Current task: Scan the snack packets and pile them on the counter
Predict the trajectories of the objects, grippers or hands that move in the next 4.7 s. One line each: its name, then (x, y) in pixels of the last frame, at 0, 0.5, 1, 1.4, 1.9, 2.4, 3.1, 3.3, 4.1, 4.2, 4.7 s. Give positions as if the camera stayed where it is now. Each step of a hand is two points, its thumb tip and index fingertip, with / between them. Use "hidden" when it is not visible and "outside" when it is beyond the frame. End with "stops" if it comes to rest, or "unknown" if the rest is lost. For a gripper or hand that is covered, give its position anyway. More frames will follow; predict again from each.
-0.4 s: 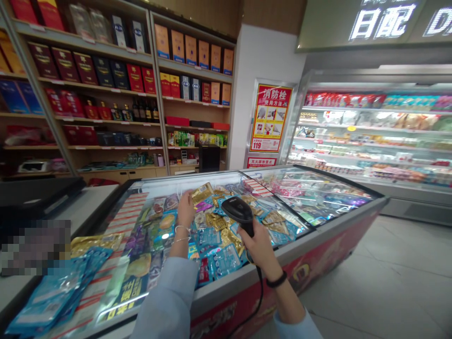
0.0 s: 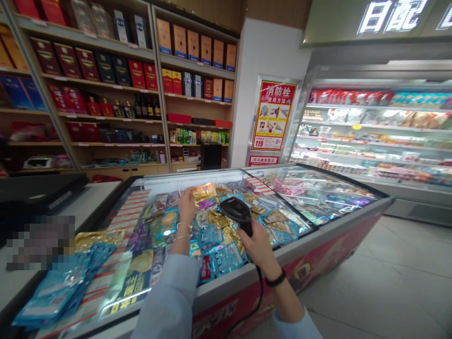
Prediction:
black barcode scanner: (237, 213) (229, 214) (234, 212) (208, 219) (132, 254) (135, 256) (150, 249) (151, 251) (153, 248) (152, 248) (162, 247)
gold snack packet: (204, 192) (205, 192) (202, 188) (121, 215) (64, 265) (69, 263) (63, 283) (66, 287) (58, 288) stops
left hand: (191, 193)/(196, 189) (192, 194)/(197, 189) (188, 190)/(193, 186) (89, 228)/(98, 219) (34, 289)/(39, 282) (51, 282)/(48, 280) (19, 302)/(12, 302) (11, 306)/(9, 306) outside outside outside
right hand: (238, 227)/(237, 228) (231, 229)/(229, 228) (235, 229)/(236, 231) (204, 238)/(208, 241) (128, 262)/(130, 267) (130, 265)/(134, 267) (144, 261)/(145, 262) (145, 260)/(146, 262) (148, 258)/(148, 261) (147, 259)/(146, 261) (156, 257)/(157, 256)

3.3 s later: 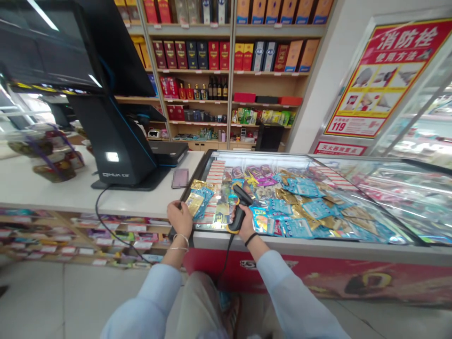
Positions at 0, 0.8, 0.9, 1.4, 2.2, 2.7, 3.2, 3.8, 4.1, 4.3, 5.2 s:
black barcode scanner: (241, 200) (242, 198) (242, 198) (251, 199) (377, 204) (359, 207) stops
left hand: (181, 201)/(180, 201) (174, 204)/(174, 203) (172, 204)/(172, 203) (178, 202)/(176, 200) (288, 183)/(287, 181) (293, 195)/(293, 187) (288, 195)/(298, 190) (289, 200)/(308, 196) (289, 198)/(301, 194) (290, 198)/(303, 195) (296, 196)/(291, 188)
right hand: (238, 204)/(236, 205) (240, 203)/(238, 205) (240, 203)/(238, 205) (249, 204)/(246, 203) (372, 206)/(365, 205) (357, 210)/(348, 209) stops

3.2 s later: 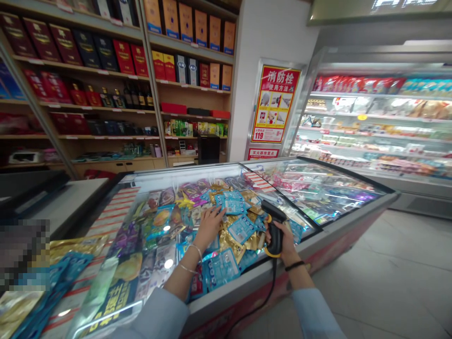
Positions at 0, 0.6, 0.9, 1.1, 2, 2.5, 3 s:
blue snack packet: hidden hidden hidden hidden (224, 214) (225, 214) (215, 202)
left hand: (217, 220)/(226, 209) (218, 225)/(236, 214) (218, 223)/(230, 213) (218, 223)/(232, 214) (224, 218)/(218, 210) (222, 220)/(214, 212) (213, 207)/(210, 204)

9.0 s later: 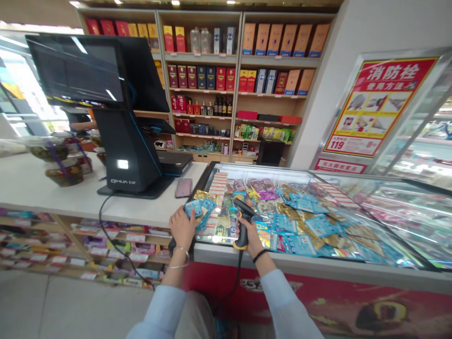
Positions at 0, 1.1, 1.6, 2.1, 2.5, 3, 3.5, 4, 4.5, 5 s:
black barcode scanner: (244, 213) hidden hidden hidden hidden (358, 204) (277, 185) (285, 184) (290, 184) (296, 182)
blue snack packet: hidden (299, 200) (299, 200) (297, 200) (293, 199) (276, 181) (257, 176) (258, 174) (257, 174) (229, 164)
left hand: (192, 209)/(184, 206) (298, 203)/(292, 192) (301, 209)/(293, 205) (297, 208)/(292, 199) (290, 207)/(289, 199) (266, 189)/(267, 182) (247, 184)/(248, 176) (249, 183)/(250, 176) (248, 182)/(249, 175) (223, 173)/(221, 167)

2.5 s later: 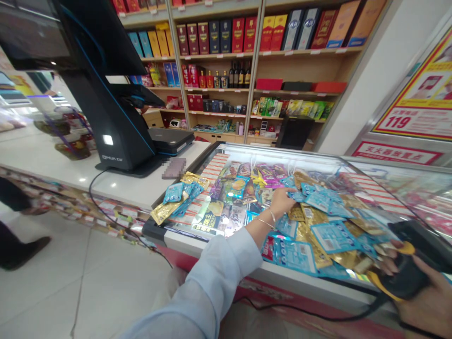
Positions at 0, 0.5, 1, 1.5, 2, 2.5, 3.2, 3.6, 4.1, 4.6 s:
black barcode scanner: hidden (411, 218) (275, 173) (287, 173) (294, 174) (303, 170) (214, 184) (213, 187) (217, 188) (218, 189)
blue snack packet: (295, 195) (272, 169) (247, 160) (250, 158) (249, 157) (205, 142) (174, 184) (175, 189) hidden hidden
left hand: (294, 202)/(297, 192) (265, 176)/(268, 167) (241, 168)/(244, 160) (243, 167)/(246, 159) (242, 167)/(245, 158) (204, 154)/(203, 146) (177, 184)/(177, 181) stops

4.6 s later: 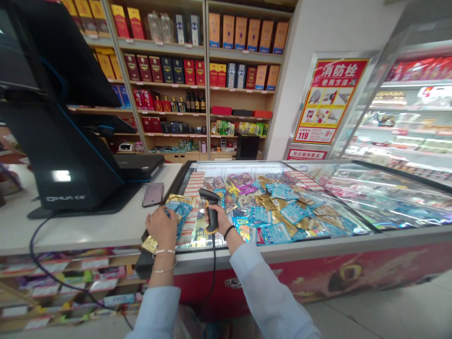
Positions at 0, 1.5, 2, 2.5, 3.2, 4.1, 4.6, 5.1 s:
black barcode scanner: (210, 202) (313, 192) (312, 193) (287, 175) (264, 181) (266, 187) (225, 191) (213, 195)
gold snack packet: hidden (266, 196) (261, 196) (242, 177) (233, 173) (231, 176) (178, 189) (180, 192)
left hand: (169, 209)/(168, 207) (267, 197)/(265, 195) (264, 203)/(258, 198) (238, 178)/(236, 171) (228, 174)/(224, 171) (225, 179)/(221, 171) (173, 190)/(171, 182) (172, 193)/(176, 192)
right hand: (208, 205)/(207, 208) (310, 195)/(306, 193) (310, 195)/(306, 193) (283, 179)/(282, 181) (261, 188)/(263, 191) (262, 190)/(263, 195) (223, 196)/(223, 199) (210, 198)/(211, 200)

